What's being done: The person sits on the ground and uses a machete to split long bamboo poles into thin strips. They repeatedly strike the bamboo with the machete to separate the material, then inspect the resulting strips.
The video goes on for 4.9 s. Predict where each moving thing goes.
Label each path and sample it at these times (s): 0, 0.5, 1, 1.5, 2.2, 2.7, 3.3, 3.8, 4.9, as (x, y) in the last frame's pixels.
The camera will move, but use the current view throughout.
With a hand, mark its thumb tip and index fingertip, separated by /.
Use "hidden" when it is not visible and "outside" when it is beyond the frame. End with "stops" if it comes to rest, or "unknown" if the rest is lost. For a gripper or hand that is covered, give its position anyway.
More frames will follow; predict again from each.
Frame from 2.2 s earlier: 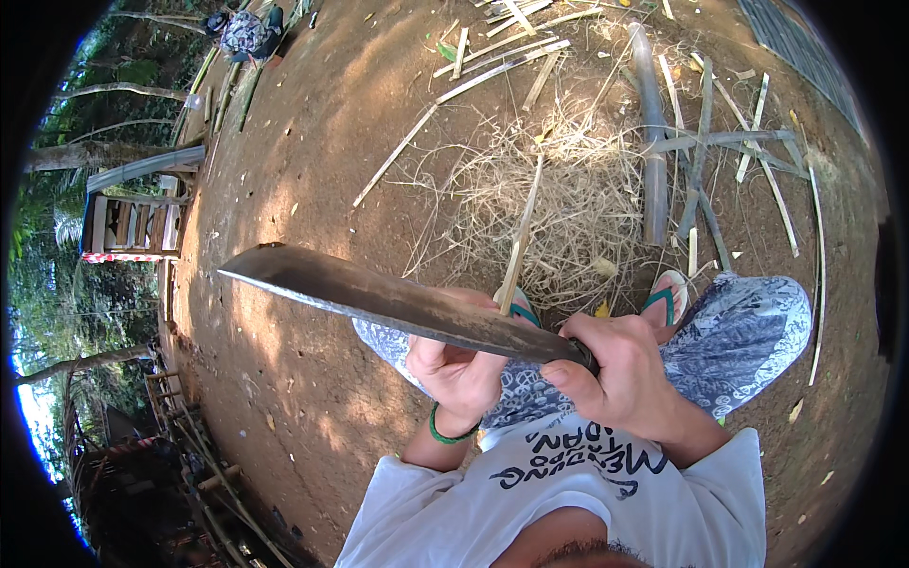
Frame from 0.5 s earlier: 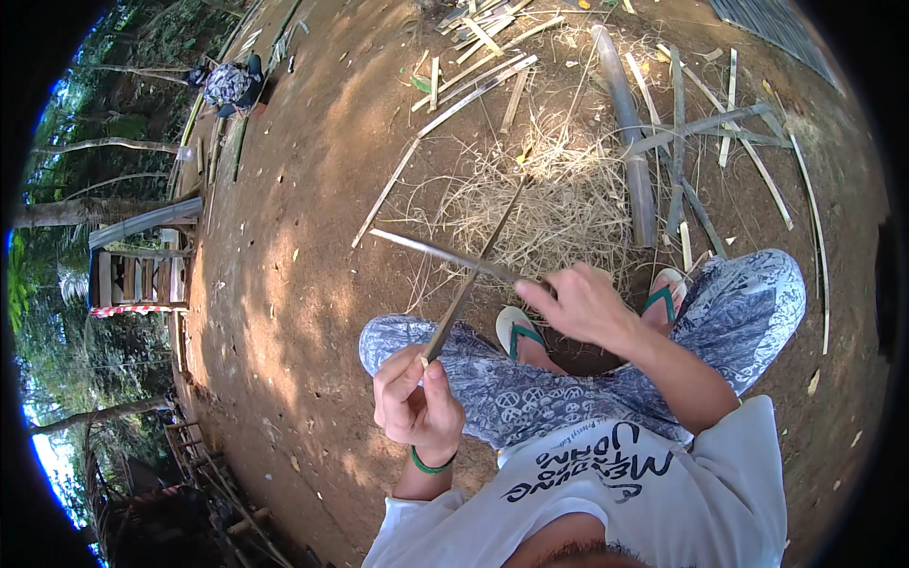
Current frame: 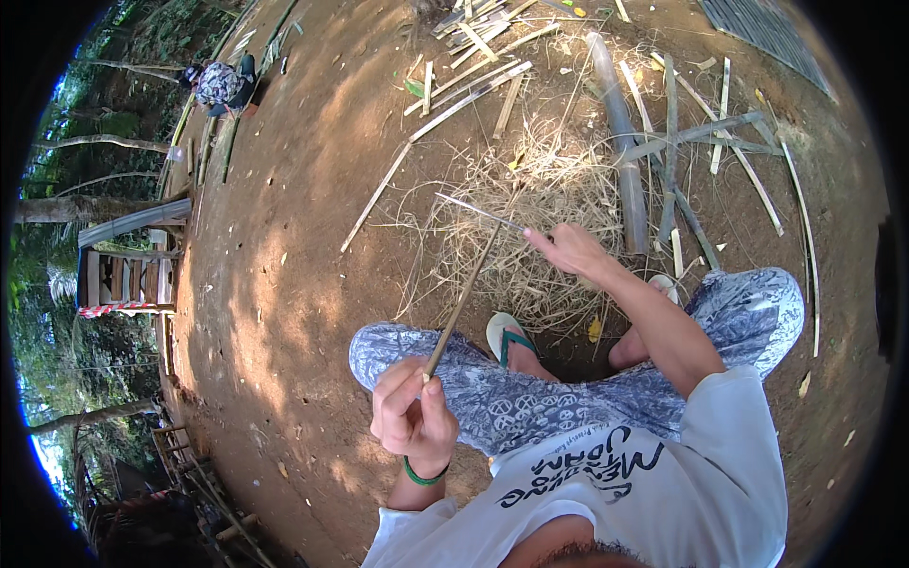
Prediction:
machete with wooden handle: (493, 217) (515, 199) (523, 197) (485, 207) (465, 245) (496, 223) (525, 187) (535, 204) (423, 307)
long flat bamboo strip: (470, 284) (450, 272) (425, 254) (426, 240) (420, 250) (414, 245) (413, 249) (386, 250) (485, 274)
left hand: (431, 379)/(419, 371) (398, 374)/(384, 367) (346, 364)/(330, 358) (338, 360)/(319, 349) (330, 376)/(325, 360) (320, 363)/(307, 354) (297, 356)/(298, 355) (284, 329)/(287, 329) (475, 335)/(443, 324)
right hand: (521, 237)/(557, 259) (538, 211)/(566, 233) (543, 216)/(565, 234) (518, 226)/(545, 254) (510, 251)/(526, 258) (528, 234)/(546, 247) (539, 197)/(566, 221) (548, 229)/(556, 233) (538, 407)/(552, 363)

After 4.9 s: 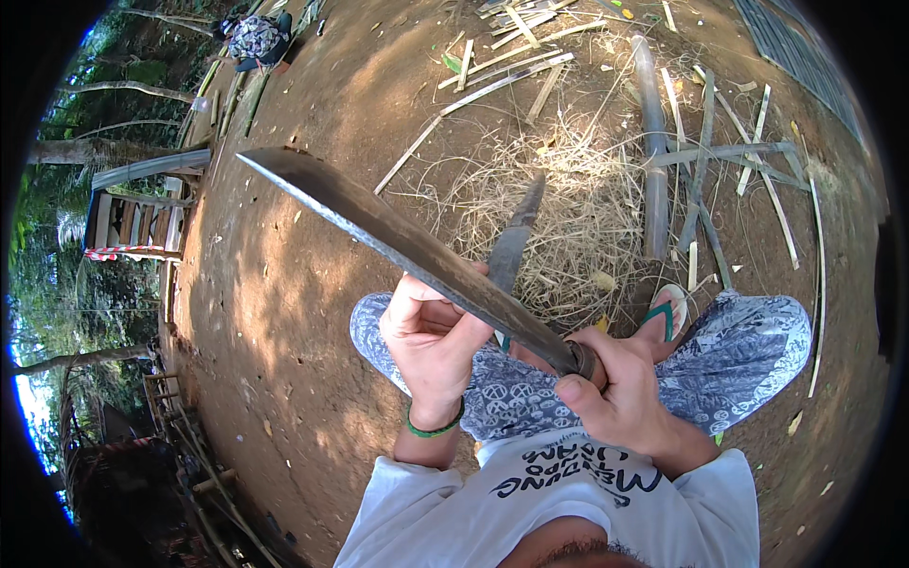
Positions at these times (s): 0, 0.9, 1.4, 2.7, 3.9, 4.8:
machete with wooden handle: (440, 268) (451, 290) (453, 294) (483, 297) (479, 274) (479, 224)
long flat bamboo strip: (511, 244) (523, 242) (525, 242) (541, 245) (517, 243) (483, 238)
left hand: (491, 306)/(460, 289) (504, 304)/(479, 281) (509, 304)/(487, 284) (523, 314)/(491, 291) (478, 329)/(454, 315) (420, 306)/(404, 307)
right hand: (545, 391)/(563, 348) (560, 401)/(582, 349) (561, 402)/(585, 348) (582, 393)/(620, 380) (563, 343)/(599, 355) (533, 270)/(567, 292)

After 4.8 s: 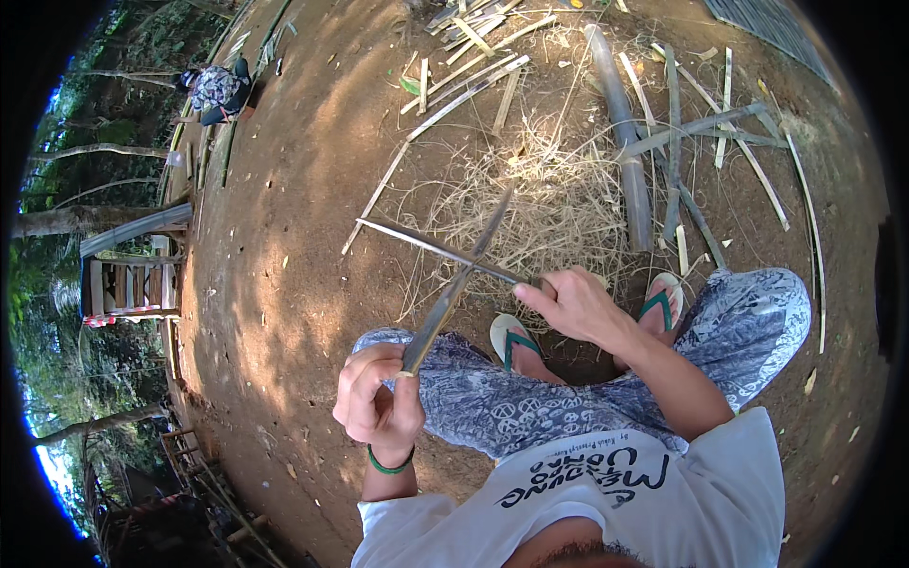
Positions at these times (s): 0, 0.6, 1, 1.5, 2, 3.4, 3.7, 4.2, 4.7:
machete with wooden handle: (457, 257) (515, 210) (513, 198) (477, 195) (441, 234) (494, 216) (455, 256) (515, 200) (488, 197)
long flat bamboo strip: (459, 281) (441, 269) (424, 270) (410, 268) (446, 265) (420, 259) (416, 267) (410, 259) (404, 264)
left hand: (410, 357)/(393, 362) (380, 351)/(364, 354) (357, 345)/(338, 353) (358, 337)/(338, 341) (406, 346)/(383, 339) (355, 357)/(332, 349) (354, 360)/(331, 352) (339, 356)/(314, 346) (326, 359)/(306, 353)
right hand: (518, 295)/(556, 308) (542, 238)/(567, 262) (538, 222)/(561, 247) (512, 238)/(535, 267) (496, 303)/(524, 321) (526, 252)/(548, 270) (503, 280)/(528, 288) (526, 226)/(543, 246) (515, 225)/(534, 250)

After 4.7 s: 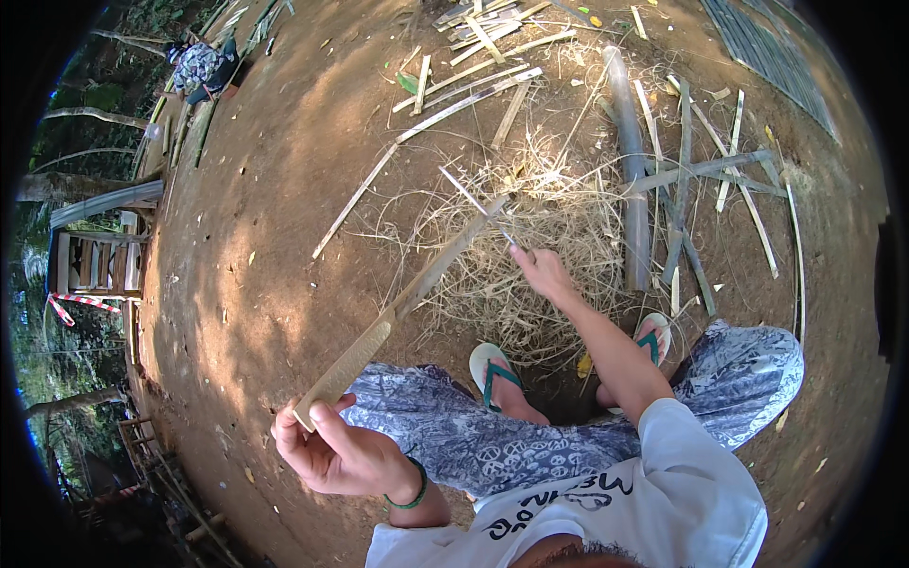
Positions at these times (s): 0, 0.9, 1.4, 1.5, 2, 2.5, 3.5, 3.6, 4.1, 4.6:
machete with wooden handle: (486, 213) (483, 262) (476, 264) (507, 279) (541, 262) (560, 276) (566, 263) (568, 263) (567, 264) (546, 248)
long flat bamboo strip: (408, 300) (409, 327) (394, 319) (397, 315) (408, 303) (422, 289) (417, 286) (411, 273) (417, 260) (412, 288)
left hand: (309, 410)/(284, 402) (229, 407)/(222, 405) (230, 376)/(224, 377) (233, 369)/(224, 371) (233, 336)/(220, 338) (236, 309)/(222, 313) (235, 326)/(218, 317) (230, 307)/(216, 299) (229, 277)/(213, 278) (222, 332)/(203, 324)
right hand: (513, 247)/(527, 274) (519, 310)/(535, 336) (517, 311)/(533, 330) (531, 316)/(540, 325) (557, 306)/(561, 321) (570, 306)/(578, 324) (573, 289)/(572, 320) (581, 285)/(578, 317) (568, 285)/(572, 312) (547, 286)/(552, 317)

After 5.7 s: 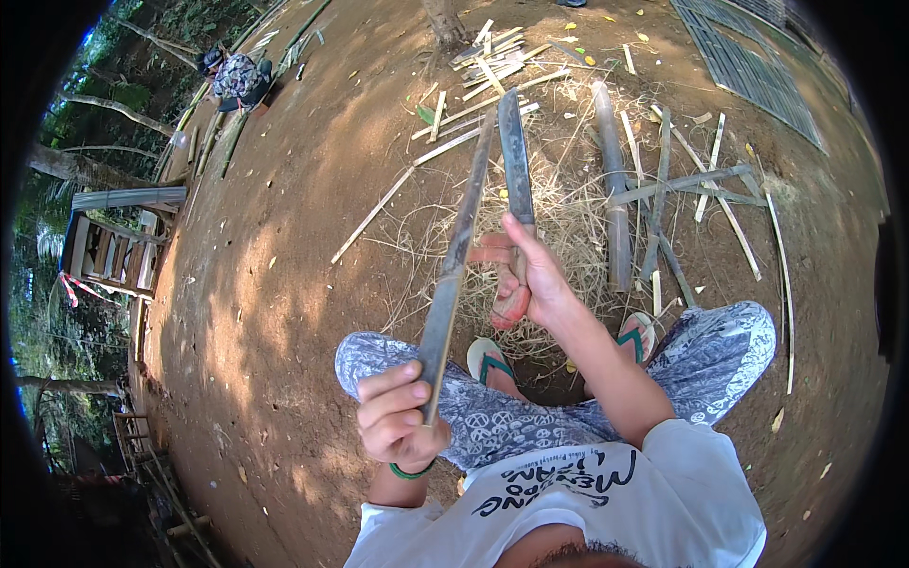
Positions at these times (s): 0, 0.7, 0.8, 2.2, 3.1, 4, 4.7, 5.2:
machete with wooden handle: (517, 177) (505, 97) (505, 98) (484, 339) (503, 322) (542, 127) (614, 68) (490, 262)
long flat bamboo strip: (456, 256) (495, 201) (497, 201) (515, 204) (508, 203) (521, 234) (505, 257) (490, 206)
left hand: (429, 403)/(406, 410) (494, 297)/(507, 286) (495, 296)/(510, 285) (512, 264)/(538, 248) (511, 308)/(537, 294) (485, 378)/(515, 369) (442, 433)/(475, 427) (469, 321)/(505, 298)
right hand: (505, 222)/(489, 243) (501, 202)/(512, 195) (505, 203)/(518, 196) (565, 304)/(578, 298) (584, 266)/(590, 265) (601, 170)/(604, 174) (640, 118)/(651, 130) (567, 274)/(578, 271)

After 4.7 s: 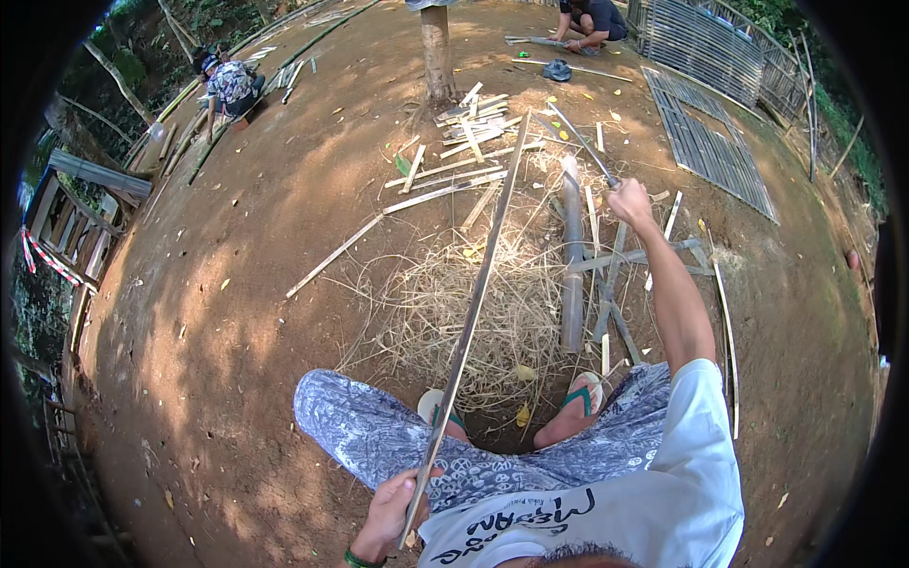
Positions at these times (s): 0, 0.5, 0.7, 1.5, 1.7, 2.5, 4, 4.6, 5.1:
machete with wooden handle: (588, 148) (460, 313) (451, 384) (447, 331) (457, 343) (450, 375) (480, 239) (493, 223) (491, 236)
long flat bamboo strip: (474, 310) (470, 261) (480, 262) (463, 269) (474, 266) (456, 277) (472, 291) (477, 294) (468, 291)
left hand: (408, 474)/(436, 470) (441, 365)/(474, 347) (459, 349)/(487, 329) (444, 356)/(476, 334) (445, 366)/(475, 342) (441, 383)/(474, 361) (436, 422)/(474, 400) (437, 434)/(472, 412) (425, 451)/(464, 432)
right hand: (604, 195)/(611, 206) (531, 328)/(542, 326) (529, 366)/(537, 357) (527, 340)/(535, 333) (527, 341)/(534, 335) (525, 324)/(534, 324) (544, 272)/(553, 275) (552, 256)/(558, 262) (557, 241)/(562, 245)

